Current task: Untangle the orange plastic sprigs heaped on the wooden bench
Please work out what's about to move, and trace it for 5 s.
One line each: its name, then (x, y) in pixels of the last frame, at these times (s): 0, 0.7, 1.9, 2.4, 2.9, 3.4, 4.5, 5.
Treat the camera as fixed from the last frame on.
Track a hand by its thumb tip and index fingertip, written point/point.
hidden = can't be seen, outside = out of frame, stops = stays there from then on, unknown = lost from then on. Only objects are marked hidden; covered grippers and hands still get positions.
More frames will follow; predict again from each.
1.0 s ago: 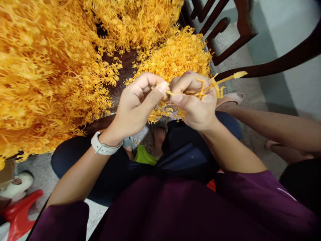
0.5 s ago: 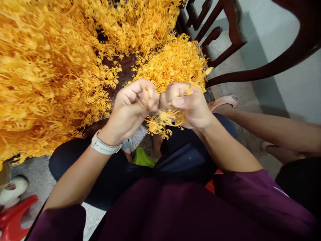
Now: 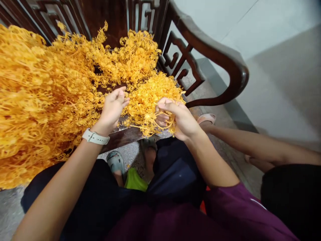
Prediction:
branched orange plastic sprig: (161, 120) (152, 86) (116, 96) (124, 97) (116, 128) (121, 111) (76, 105) (104, 102)
left hand: (123, 89)/(127, 90) (150, 85)/(140, 87) (96, 70)/(80, 68) (113, 60)/(112, 80) (72, 41)/(87, 75) (116, 75)/(110, 90) (20, 34)/(37, 68) (96, 78)/(95, 78)
right hand: (156, 104)/(161, 111) (157, 78)/(156, 60) (134, 102)/(145, 101) (130, 95)/(139, 94) (121, 131)/(131, 124) (132, 111)/(126, 112) (159, 87)/(157, 92) (153, 82)/(153, 85)

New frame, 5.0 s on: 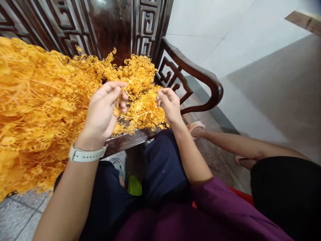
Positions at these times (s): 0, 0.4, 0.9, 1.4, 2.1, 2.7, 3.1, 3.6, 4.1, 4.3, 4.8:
branched orange plastic sprig: (128, 104) (129, 108) (142, 104) (142, 120) (121, 102) (138, 104) (144, 111) (143, 108) (142, 115) (137, 114) (135, 110)
left hand: (124, 87)/(125, 87) (129, 87)/(133, 80) (146, 102)/(143, 85) (152, 109)/(153, 95) (116, 88)/(116, 77) (132, 89)/(134, 85) (145, 117)/(138, 102) (151, 111)/(142, 121) (151, 99)/(146, 108) (145, 99)/(140, 107) (138, 100)/(136, 104)
right hand: (158, 91)/(157, 94) (135, 111)/(135, 105) (146, 105)/(148, 105) (156, 99)/(152, 108) (161, 95)/(160, 94) (149, 103)/(158, 93) (154, 99)/(165, 97) (155, 98)/(148, 97) (149, 109)/(148, 110) (144, 110)/(144, 112) (143, 113)/(140, 110)

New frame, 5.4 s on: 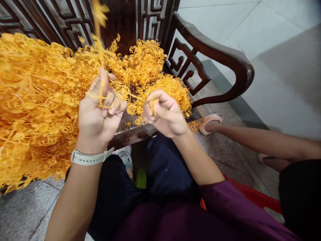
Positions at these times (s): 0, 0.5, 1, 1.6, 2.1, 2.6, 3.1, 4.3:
branched orange plastic sprig: (104, 84) (122, 87) (135, 111) (150, 105) (152, 105) (156, 111) (143, 106) (142, 129)
left hand: (103, 72)/(108, 80) (122, 87)/(121, 92) (141, 107)/(135, 117) (165, 78)/(150, 101) (173, 76)/(159, 97) (163, 82)/(150, 109) (143, 84)/(141, 99) unknown
right hand: (152, 105)/(149, 101) (169, 84)/(173, 85) (139, 104)/(141, 104) (161, 88)/(162, 92) (162, 92)/(168, 95) (188, 66)/(187, 70) (170, 81)/(172, 72) (195, 94)/(180, 106)

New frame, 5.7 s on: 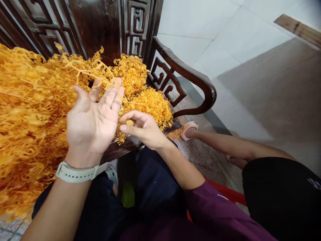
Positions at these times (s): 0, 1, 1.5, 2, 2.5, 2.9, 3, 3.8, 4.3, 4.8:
branched orange plastic sprig: (103, 80) (110, 118) (134, 140) (133, 142) (133, 133) (119, 124) (118, 126) (130, 129) (107, 118) (111, 117)
left hand: (80, 77)/(105, 84) (139, 122)/(132, 110) (146, 122)/(136, 104) unknown
right hand: (119, 133)/(121, 122) (146, 110)/(144, 108) (142, 108)/(140, 114) (138, 111)/(143, 118) (162, 92)/(162, 95) (152, 97)/(150, 93) (151, 103)/(141, 105) (143, 114)/(147, 114) (153, 99)/(153, 95) (138, 108)/(133, 107)

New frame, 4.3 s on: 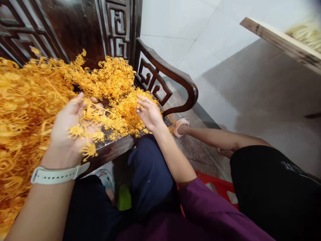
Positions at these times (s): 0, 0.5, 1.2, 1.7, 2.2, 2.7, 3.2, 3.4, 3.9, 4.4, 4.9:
branched orange plastic sprig: (90, 122) (93, 121) (71, 122) (78, 129) (85, 134) (99, 155) (96, 147) (98, 144) (98, 134) (94, 140) (96, 139)
left hand: (82, 95)/(90, 99) (90, 95)/(96, 100) (94, 95)/(90, 106) unknown
right hand: (139, 100)/(138, 95) (120, 110)/(116, 109) (136, 105)/(141, 101) (142, 100)/(144, 97) (139, 101)/(138, 99) (132, 102)/(132, 102) (128, 106)/(124, 112) (128, 103)/(128, 110) (134, 93)/(136, 96) (121, 111)/(125, 114) (130, 112)/(131, 116)

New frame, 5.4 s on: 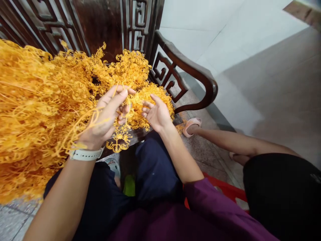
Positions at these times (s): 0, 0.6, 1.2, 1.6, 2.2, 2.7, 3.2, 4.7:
branched orange plastic sprig: (111, 120) (113, 123) (119, 111) (122, 112) (120, 102) (127, 108) (135, 104) (113, 123)
left hand: (132, 88)/(133, 95) (136, 95)/(128, 105) (147, 94)/(137, 106) (146, 94)/(134, 106) (122, 57)/(128, 76) (152, 78)/(153, 84) (143, 82)/(144, 89) (111, 91)/(113, 96)
right hand: (149, 92)/(150, 95) (146, 96)/(147, 101) (146, 95)/(145, 99) (147, 97)/(147, 104) (153, 89)/(153, 87) (156, 89)/(147, 90) (151, 94)/(150, 98) (129, 106)/(131, 109)

